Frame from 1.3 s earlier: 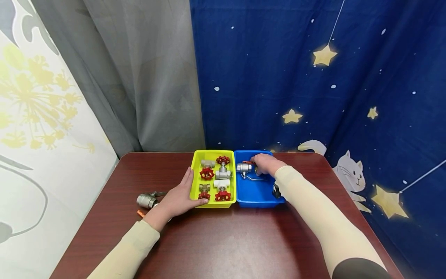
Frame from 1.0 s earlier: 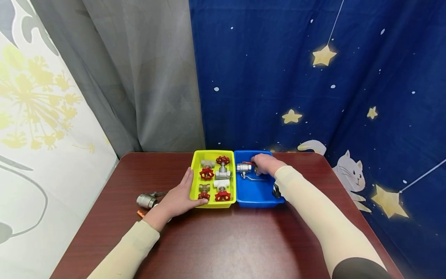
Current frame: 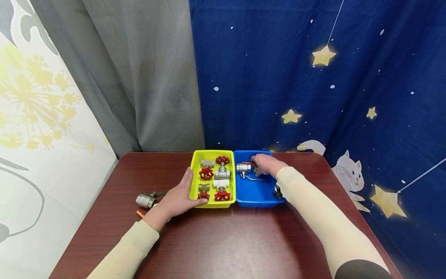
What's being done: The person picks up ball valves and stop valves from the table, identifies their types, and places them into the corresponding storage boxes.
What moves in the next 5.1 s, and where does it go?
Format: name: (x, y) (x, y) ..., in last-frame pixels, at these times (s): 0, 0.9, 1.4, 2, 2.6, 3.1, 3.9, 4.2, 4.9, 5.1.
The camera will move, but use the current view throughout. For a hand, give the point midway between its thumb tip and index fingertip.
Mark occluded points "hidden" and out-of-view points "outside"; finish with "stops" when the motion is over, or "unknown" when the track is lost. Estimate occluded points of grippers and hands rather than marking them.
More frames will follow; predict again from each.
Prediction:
left hand: (195, 185) (195, 185) (195, 185) (195, 185) (195, 185) (195, 185) (187, 181) (169, 182) (146, 199) (148, 201)
right hand: (249, 169) (263, 167) (268, 176) (267, 181) unknown

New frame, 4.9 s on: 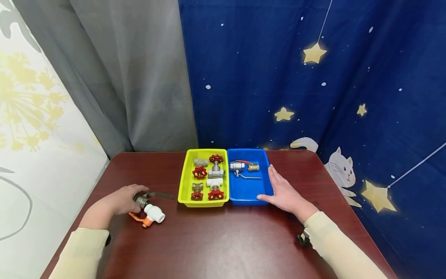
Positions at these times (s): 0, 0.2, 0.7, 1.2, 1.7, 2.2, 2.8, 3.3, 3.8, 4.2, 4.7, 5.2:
large steel ball valve with dark lever: (141, 201) (143, 200) (144, 200) (145, 198) (144, 197) (145, 190) (156, 184) (170, 181) (186, 179) (198, 179) (215, 178) (229, 178)
left hand: (138, 200) (140, 201) (141, 201) (141, 202) (140, 200) (146, 194) (157, 186) (171, 183) (187, 181) (199, 181) (215, 179) (231, 177)

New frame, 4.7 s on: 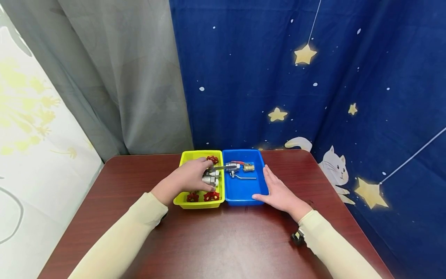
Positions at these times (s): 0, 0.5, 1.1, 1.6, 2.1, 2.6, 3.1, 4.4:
large steel ball valve with dark lever: (210, 178) (224, 179) (236, 178) (237, 178) (241, 180) (244, 181) (238, 187) (237, 190)
left hand: (210, 180) (226, 178) (239, 178) (239, 177) (240, 178) (239, 184) (238, 187) (237, 190)

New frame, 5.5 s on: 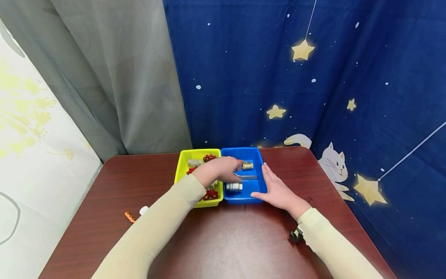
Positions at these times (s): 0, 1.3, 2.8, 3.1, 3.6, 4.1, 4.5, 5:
white plastic ball valve with orange lever: (144, 212) (144, 212) (149, 216) (149, 215) (150, 214) (151, 213) (152, 209) (163, 201)
left hand: (236, 177) (155, 202) (147, 219) (148, 218) (149, 218) (150, 218) (151, 215) (161, 206)

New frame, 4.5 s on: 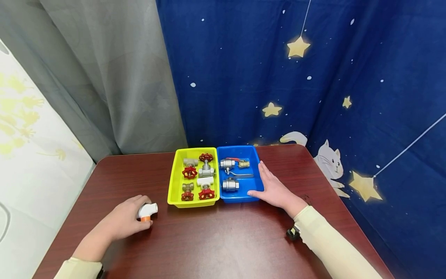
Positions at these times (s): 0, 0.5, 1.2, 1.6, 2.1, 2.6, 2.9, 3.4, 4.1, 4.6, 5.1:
white plastic ball valve with orange lever: (147, 211) (157, 203) (183, 192) (193, 187) (205, 182) (213, 180) (221, 179) (234, 177) (248, 177) (253, 178) (253, 178)
left hand: (146, 216) (156, 207) (182, 196) (193, 191) (205, 187) (213, 184) (222, 183) (234, 180) (249, 180) stops

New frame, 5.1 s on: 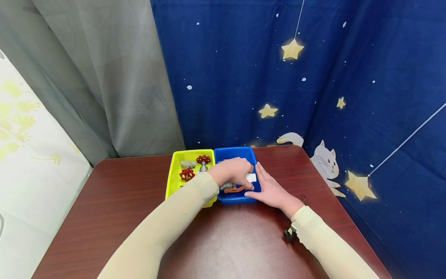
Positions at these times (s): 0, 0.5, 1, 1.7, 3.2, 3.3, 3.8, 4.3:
left hand: (248, 183) (249, 184) (250, 185) (248, 186) (245, 183) (243, 181) (224, 174) (201, 176)

